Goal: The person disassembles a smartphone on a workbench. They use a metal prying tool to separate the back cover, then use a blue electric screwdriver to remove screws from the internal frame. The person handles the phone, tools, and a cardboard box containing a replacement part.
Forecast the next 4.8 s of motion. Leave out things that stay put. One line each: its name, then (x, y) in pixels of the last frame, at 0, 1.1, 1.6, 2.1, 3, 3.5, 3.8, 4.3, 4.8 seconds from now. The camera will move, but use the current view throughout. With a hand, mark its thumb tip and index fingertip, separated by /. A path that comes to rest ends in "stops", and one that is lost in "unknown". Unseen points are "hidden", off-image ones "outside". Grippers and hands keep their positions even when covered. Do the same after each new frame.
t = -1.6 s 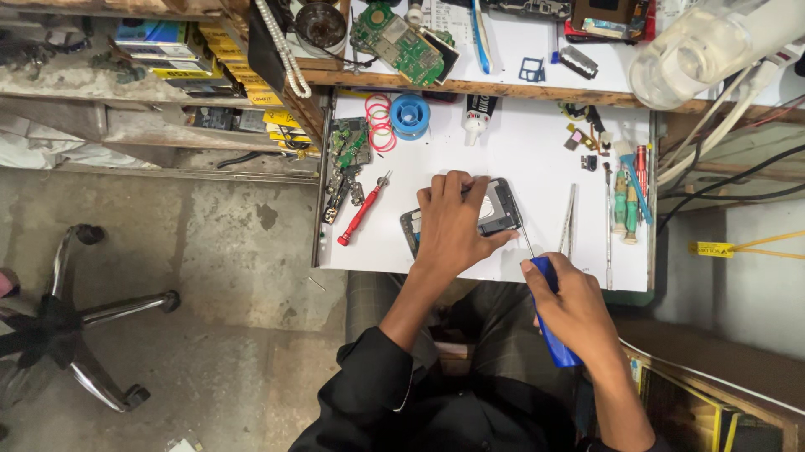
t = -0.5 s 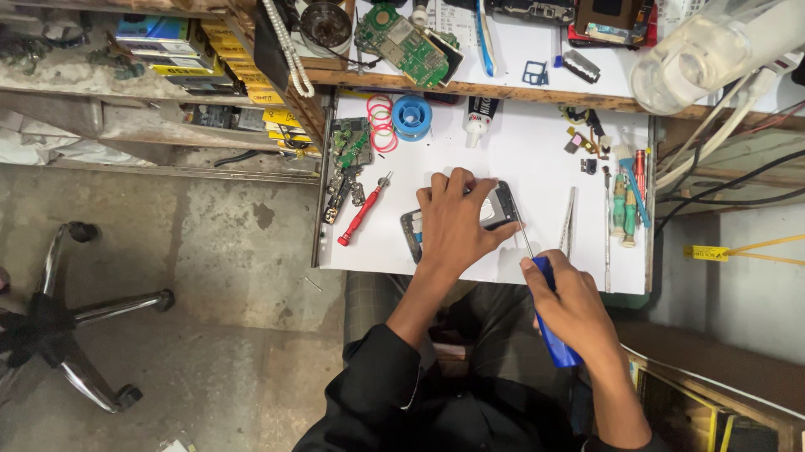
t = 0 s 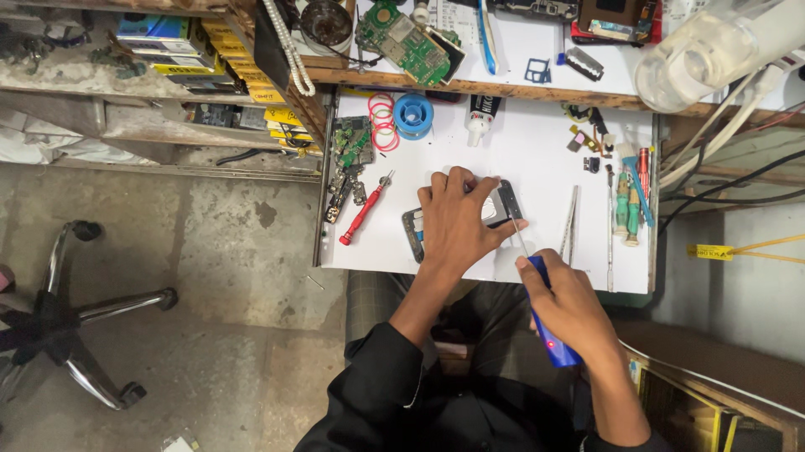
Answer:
blue electric screwdriver: (548, 308) (528, 311) (523, 307) (517, 312) (516, 304) (516, 305) (515, 306) (517, 303) (517, 298)
left hand: (524, 226)/(496, 182) (506, 223)/(496, 181) stops
right hand: (518, 262)/(529, 278) (513, 263)/(518, 280) (509, 260)/(514, 277) (509, 262)/(512, 278) (508, 253)/(506, 271) (509, 254)/(507, 270) (509, 256)/(507, 272) (511, 253)/(508, 268) (511, 247)/(505, 262)

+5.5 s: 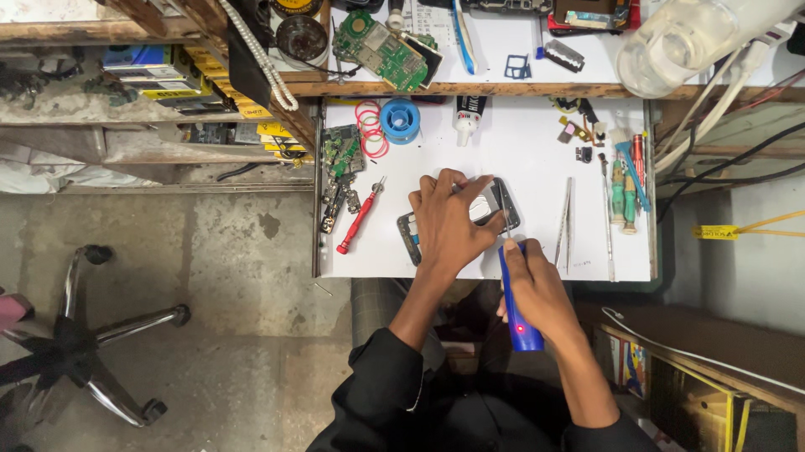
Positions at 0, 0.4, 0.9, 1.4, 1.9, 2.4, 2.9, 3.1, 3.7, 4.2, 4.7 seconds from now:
blue electric screwdriver: (518, 294) (518, 298) (518, 301) (514, 319) (536, 312) (525, 310) (521, 314) (523, 315) (528, 309) (541, 303) (537, 311)
left hand: (501, 220)/(489, 180) (501, 220)/(488, 180) (505, 197)/(508, 195) (476, 161)/(489, 163) (476, 167)/(471, 164) (501, 217)/(486, 190) (512, 216)/(487, 190) (510, 213)/(489, 189) (505, 213)/(490, 192) stops
right hand: (510, 243)/(509, 259) (512, 248)/(508, 262) (512, 257)/(506, 255) (512, 270)/(500, 271) (535, 259)/(516, 261) (523, 256)/(509, 268) (521, 262)/(508, 274) (522, 262)/(507, 275) (533, 250)/(508, 274) (541, 243)/(512, 268) (540, 250)/(512, 274)

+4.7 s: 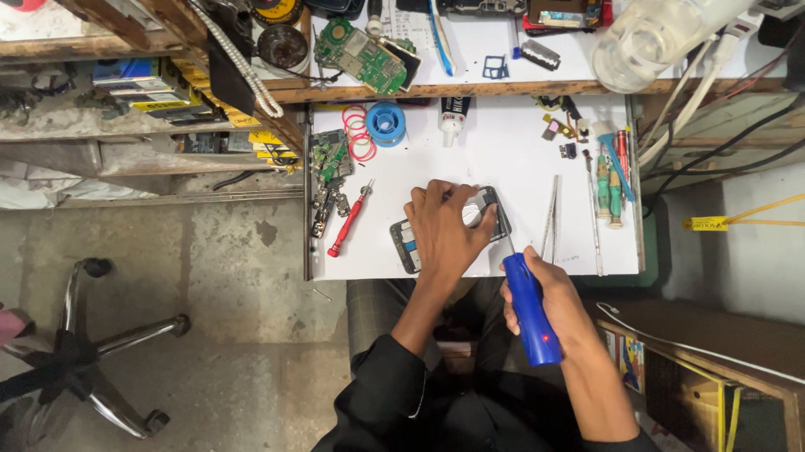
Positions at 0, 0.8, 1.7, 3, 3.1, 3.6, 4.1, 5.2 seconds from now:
blue electric screwdriver: (531, 308) (530, 304) (501, 311) (500, 304) (498, 304) (505, 314) (510, 318) (517, 305)
right hand: (532, 247)/(505, 272) (526, 246)/(510, 272) (502, 256)/(488, 268) (496, 253)/(491, 259) (495, 252)/(488, 261) (498, 264)/(495, 275) (506, 265)/(497, 274) (512, 249)/(500, 272)

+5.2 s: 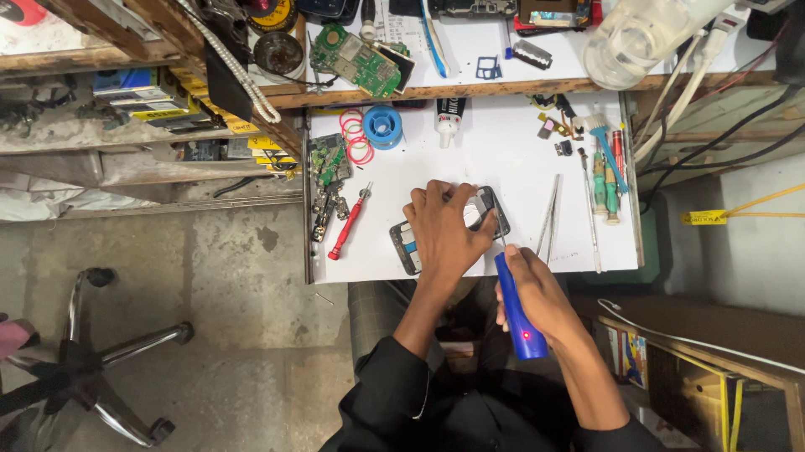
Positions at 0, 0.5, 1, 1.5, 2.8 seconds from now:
blue electric screwdriver: (518, 304) (520, 314) (515, 299) (525, 297) (538, 295)
left hand: (492, 216)/(475, 190) (492, 216)/(474, 191) (492, 217)/(474, 190) (491, 216)/(477, 190) (463, 224)/(443, 174)
right hand: (511, 248)/(500, 271) (516, 258)/(503, 280) (513, 243)/(502, 270) (517, 241)/(508, 270) (521, 253)/(518, 251)

